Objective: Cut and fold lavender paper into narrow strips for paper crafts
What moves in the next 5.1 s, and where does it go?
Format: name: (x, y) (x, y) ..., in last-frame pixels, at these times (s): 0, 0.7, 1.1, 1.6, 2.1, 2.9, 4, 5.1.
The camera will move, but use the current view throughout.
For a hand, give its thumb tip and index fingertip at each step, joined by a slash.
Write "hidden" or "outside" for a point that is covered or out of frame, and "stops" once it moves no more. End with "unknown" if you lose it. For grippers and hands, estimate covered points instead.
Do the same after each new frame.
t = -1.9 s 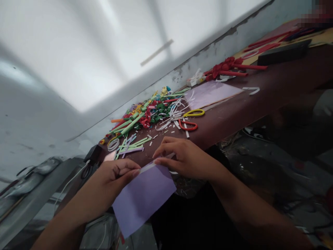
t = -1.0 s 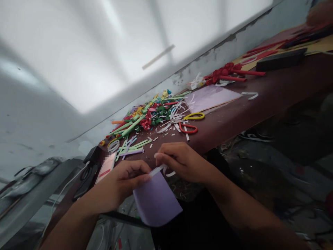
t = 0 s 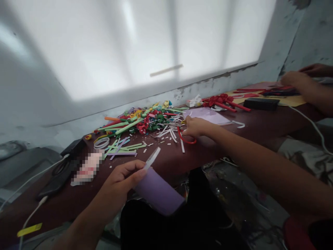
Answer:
lavender paper sheet: (159, 192) (147, 187) (145, 191) (153, 206) (150, 205) (165, 205) (161, 211) (158, 207)
scissors with red and yellow handles: (185, 135) (190, 128) (194, 183) (193, 202) (196, 207) (193, 203) (189, 199) (170, 137)
thin white tape roll: (153, 158) (148, 151) (147, 148) (152, 152) (153, 153) (163, 163) (163, 165) (164, 144)
left hand: (150, 169)/(150, 176) (144, 162)/(144, 169) (143, 162)/(143, 170) (146, 169)/(144, 179) (143, 166)/(145, 174) (164, 183)/(163, 190) (165, 181)/(163, 188) (141, 186)/(143, 194)
right hand: (180, 131)/(184, 126) (181, 132)/(187, 124) (182, 194)/(186, 190) (178, 223)/(178, 211) (184, 234)/(182, 219) (177, 224)/(183, 220) (173, 213)/(183, 214) (165, 136)/(168, 133)

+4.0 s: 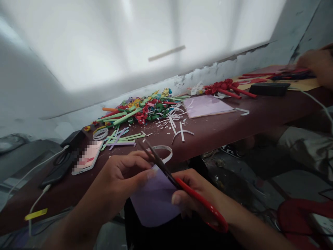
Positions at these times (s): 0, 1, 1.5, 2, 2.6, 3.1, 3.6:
lavender paper sheet: (155, 199) (155, 195) (149, 190) (148, 174) (145, 210) (149, 204) (153, 211)
scissors with red and yellow handles: (185, 187) (169, 126) (180, 125) stops
thin white tape roll: (160, 154) (161, 133) (162, 124) stops
left hand: (160, 169)/(158, 177) (137, 175)/(140, 183) (136, 172)/(134, 191) unknown
right hand: (167, 201)/(179, 201) (163, 125)/(166, 123) (148, 151)/(150, 147) (164, 137)/(168, 151) (142, 180)/(133, 179) (146, 182)/(136, 178) (145, 178)/(137, 179)

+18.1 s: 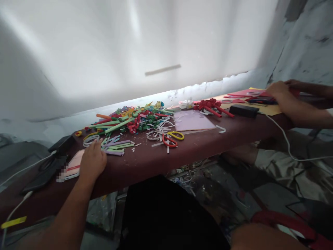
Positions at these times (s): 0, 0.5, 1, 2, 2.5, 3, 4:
lavender paper sheet: (193, 121) (193, 121) (193, 121) (188, 119) (181, 119) (187, 118) (187, 117)

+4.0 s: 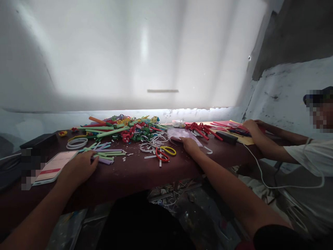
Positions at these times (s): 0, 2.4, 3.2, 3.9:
thin white tape roll: (147, 148) (155, 140) (134, 195) (135, 196)
lavender paper sheet: (181, 135) (116, 197) (140, 199) (135, 203)
left hand: (100, 158)/(95, 156) (86, 168)/(90, 164) unknown
right hand: (178, 145)/(179, 140) (157, 128)/(156, 135) (127, 180)/(120, 182) (120, 182)/(134, 145)

